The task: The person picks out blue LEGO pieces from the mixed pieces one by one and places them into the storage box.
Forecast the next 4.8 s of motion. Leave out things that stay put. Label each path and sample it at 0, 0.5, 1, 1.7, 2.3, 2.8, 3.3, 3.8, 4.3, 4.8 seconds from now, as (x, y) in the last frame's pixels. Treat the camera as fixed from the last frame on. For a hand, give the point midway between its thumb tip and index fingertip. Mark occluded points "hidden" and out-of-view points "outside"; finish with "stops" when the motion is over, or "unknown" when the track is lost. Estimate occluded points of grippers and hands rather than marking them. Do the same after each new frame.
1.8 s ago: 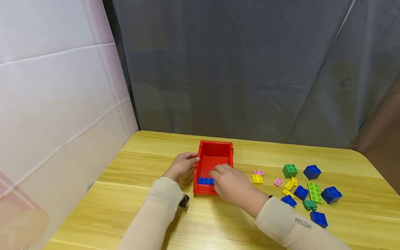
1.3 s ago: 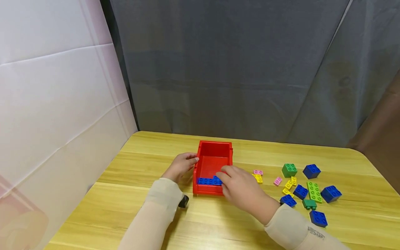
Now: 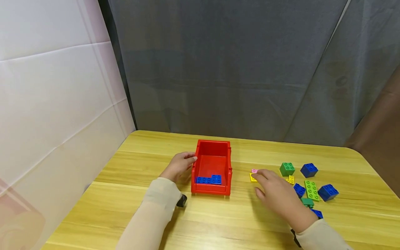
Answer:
right hand: (244, 182) (258, 186) (267, 191) (271, 197) (271, 197) (272, 197) (272, 198) (271, 199) (270, 200) (268, 197)

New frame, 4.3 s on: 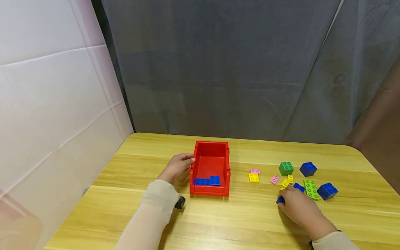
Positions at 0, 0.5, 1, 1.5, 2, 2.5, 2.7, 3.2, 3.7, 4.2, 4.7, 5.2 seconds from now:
blue square LEGO brick: (282, 200) (279, 199) (272, 195) (264, 191) (257, 186) (247, 182) (244, 182) (236, 181) (229, 180) (223, 177) (218, 174) (211, 168)
right hand: (269, 200) (267, 198) (258, 193) (250, 189) (244, 184) (234, 182) (231, 181) (223, 180) (216, 179) (210, 177) (206, 174) (199, 169)

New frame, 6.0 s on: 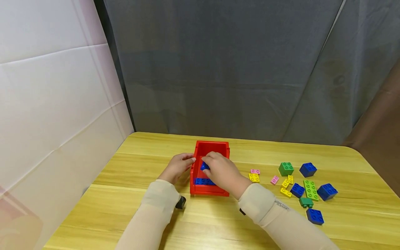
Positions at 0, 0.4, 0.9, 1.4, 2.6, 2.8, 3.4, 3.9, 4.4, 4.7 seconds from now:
blue square LEGO brick: (206, 166) (204, 165) (202, 170) (201, 172) stops
right hand: (194, 166) (192, 165) (190, 169) (190, 171) stops

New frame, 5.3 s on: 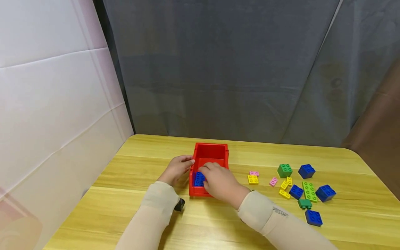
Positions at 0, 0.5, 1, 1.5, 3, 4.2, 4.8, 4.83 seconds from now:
right hand: (193, 176) (198, 175) (206, 178) (217, 187) (257, 196) (285, 205) (292, 209) (292, 209)

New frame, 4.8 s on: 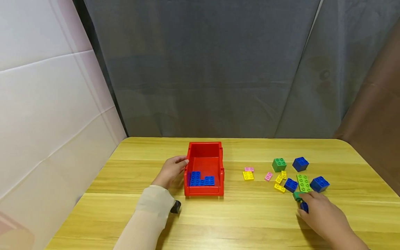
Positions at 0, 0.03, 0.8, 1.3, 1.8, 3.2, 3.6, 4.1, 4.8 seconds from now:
blue square LEGO brick: (307, 208) (307, 208) (307, 208) (307, 208) (307, 208) (294, 204) (281, 198) (268, 193) (251, 186)
right hand: (288, 203) (288, 203) (292, 207) (292, 208) (292, 209) (279, 204) (267, 199) (254, 192) (238, 186)

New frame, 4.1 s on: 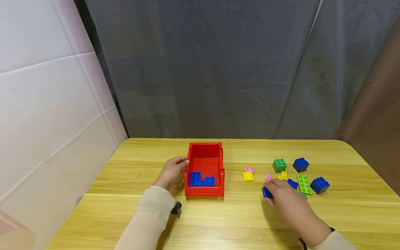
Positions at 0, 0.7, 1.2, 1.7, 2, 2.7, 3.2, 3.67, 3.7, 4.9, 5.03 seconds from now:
blue square LEGO brick: (268, 193) (251, 186) (239, 182) (228, 179) (220, 177) (210, 167) (204, 165) (201, 165) (201, 165) (197, 165) (196, 165)
right hand: (254, 193) (238, 186) (227, 183) (216, 180) (208, 178) (198, 168) (191, 165) (189, 165) (188, 165) (185, 166) (185, 166)

